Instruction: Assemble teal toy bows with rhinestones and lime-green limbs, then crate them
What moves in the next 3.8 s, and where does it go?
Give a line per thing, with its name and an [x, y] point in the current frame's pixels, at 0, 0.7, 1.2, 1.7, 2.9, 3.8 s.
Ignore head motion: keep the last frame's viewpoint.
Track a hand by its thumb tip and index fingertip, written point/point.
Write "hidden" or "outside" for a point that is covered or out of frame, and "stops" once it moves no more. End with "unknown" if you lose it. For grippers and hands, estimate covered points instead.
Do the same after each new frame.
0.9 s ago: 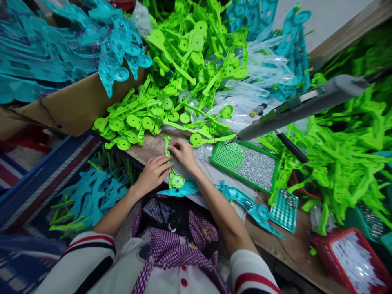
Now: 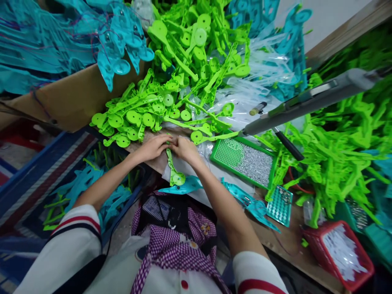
left hand: [167, 145]/[174, 144] [168, 146]/[172, 146] [169, 147]/[172, 147] [169, 147]/[171, 147] [169, 148]/[172, 148] [168, 154]/[175, 149]
right hand: [169, 145]/[172, 146] [166, 154]/[164, 154] [174, 159]/[175, 159] [178, 157]/[176, 157] [173, 164]/[172, 165] [171, 164]/[172, 165]

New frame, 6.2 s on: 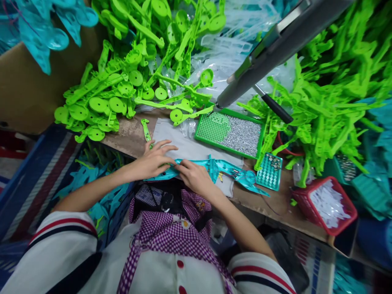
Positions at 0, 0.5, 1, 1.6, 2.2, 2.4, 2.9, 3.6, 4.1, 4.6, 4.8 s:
lime-green ribbed limb half: [149, 140] [150, 141] [151, 141] [151, 143] [148, 149] stops
clear plastic limb insert: hidden hidden hidden hidden [185, 126] [185, 126] [185, 126] [185, 137] [185, 163] [162, 164] [139, 147]
lime-green limb with round end: [190, 114] [190, 114] [190, 114] [190, 114] [190, 114] [190, 114] [190, 114] [197, 116] [204, 109] stops
left hand: [167, 164]/[173, 166] [166, 166]/[173, 169] [166, 166]/[172, 169] [165, 165]/[172, 169] [147, 146]/[149, 140] [142, 145]/[144, 140] [136, 146]/[145, 144] [174, 138]/[180, 133] [166, 154]/[165, 136] [165, 163]/[161, 142] [144, 157]/[132, 137]
right hand: [178, 171]/[173, 168] [181, 163]/[179, 163] [197, 163]/[195, 165] [195, 161]/[195, 164] [179, 141]/[176, 142] [169, 151]/[167, 153] [188, 142]/[186, 139] [190, 142]/[191, 150] [190, 167]/[189, 174] [181, 173]/[178, 175] [175, 166]/[171, 164]

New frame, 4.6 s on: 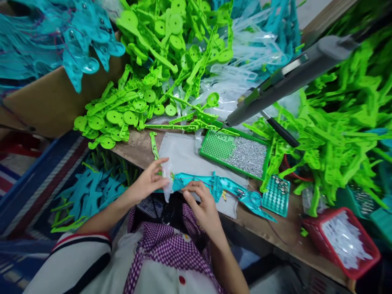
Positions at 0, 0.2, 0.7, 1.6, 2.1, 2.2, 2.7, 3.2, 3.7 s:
lime-green ribbed limb half: [156, 154] [156, 154] [158, 160] [157, 160] [159, 160] [159, 160] [158, 160] [161, 166] [161, 166]
clear plastic limb insert: [167, 177] [146, 158] [151, 153] [152, 156] [153, 155] [153, 156] [153, 158] [155, 163] [155, 163]
left hand: [170, 176]/[167, 154] [149, 168]/[140, 147] [155, 163]/[147, 145] [156, 169]/[149, 146] [158, 168]/[154, 146] [158, 168]/[156, 149] [157, 165]/[156, 150] [168, 127]/[172, 126] [206, 114]/[207, 105]
right hand: [184, 187]/[180, 189] [179, 180]/[175, 177] [172, 175]/[167, 170] [169, 172]/[164, 167] [162, 143]/[153, 138] [161, 145]/[153, 139] [169, 152]/[160, 141] [191, 176]/[183, 169] [202, 195]/[194, 187]

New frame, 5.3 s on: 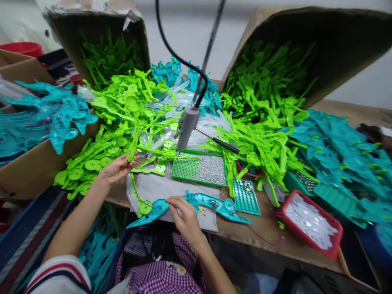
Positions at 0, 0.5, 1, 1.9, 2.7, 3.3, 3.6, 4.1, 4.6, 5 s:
lime-green smooth limb cover: hidden hidden hidden [138, 92] [142, 118] [117, 105] [147, 172] [152, 197] [135, 195] [134, 197]
right hand: [168, 204]/[161, 200] [184, 203]/[179, 196] [201, 212]/[196, 210] [197, 204]/[193, 205] [184, 198]/[181, 199] [175, 192]/[172, 190] [158, 199]/[159, 188] [161, 208]/[160, 204] [143, 203]/[142, 200] [140, 204]/[139, 201]

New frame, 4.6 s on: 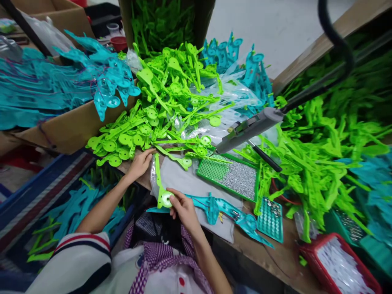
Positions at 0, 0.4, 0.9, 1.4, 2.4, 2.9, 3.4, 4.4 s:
teal toy bow body: [211, 206] [211, 206] [211, 206] [211, 206] [220, 204] [222, 203] stops
clear plastic limb insert: [153, 176] [153, 176] [153, 176] [153, 176] [160, 186] [165, 185] [166, 186] [170, 180]
lime-green smooth limb cover: [160, 184] [157, 184] [159, 182] [157, 181] [166, 183] [168, 184] [169, 188] [168, 188]
gray hanging electric screwdriver: [248, 130] [248, 130] [248, 130] [248, 130] [248, 130] [248, 130] [251, 129] [250, 141]
left hand: [151, 154]/[156, 150] [151, 155]/[153, 149] [153, 156]/[156, 154] [153, 157]/[156, 155] [160, 168]/[161, 163] [163, 170]/[162, 163] stops
right hand: [168, 194]/[164, 189] [165, 194]/[161, 189] [167, 193]/[162, 188] [160, 201]/[155, 192] [174, 206]/[166, 197] [172, 214]/[170, 197] [234, 141]/[234, 128] [242, 139]/[228, 138]

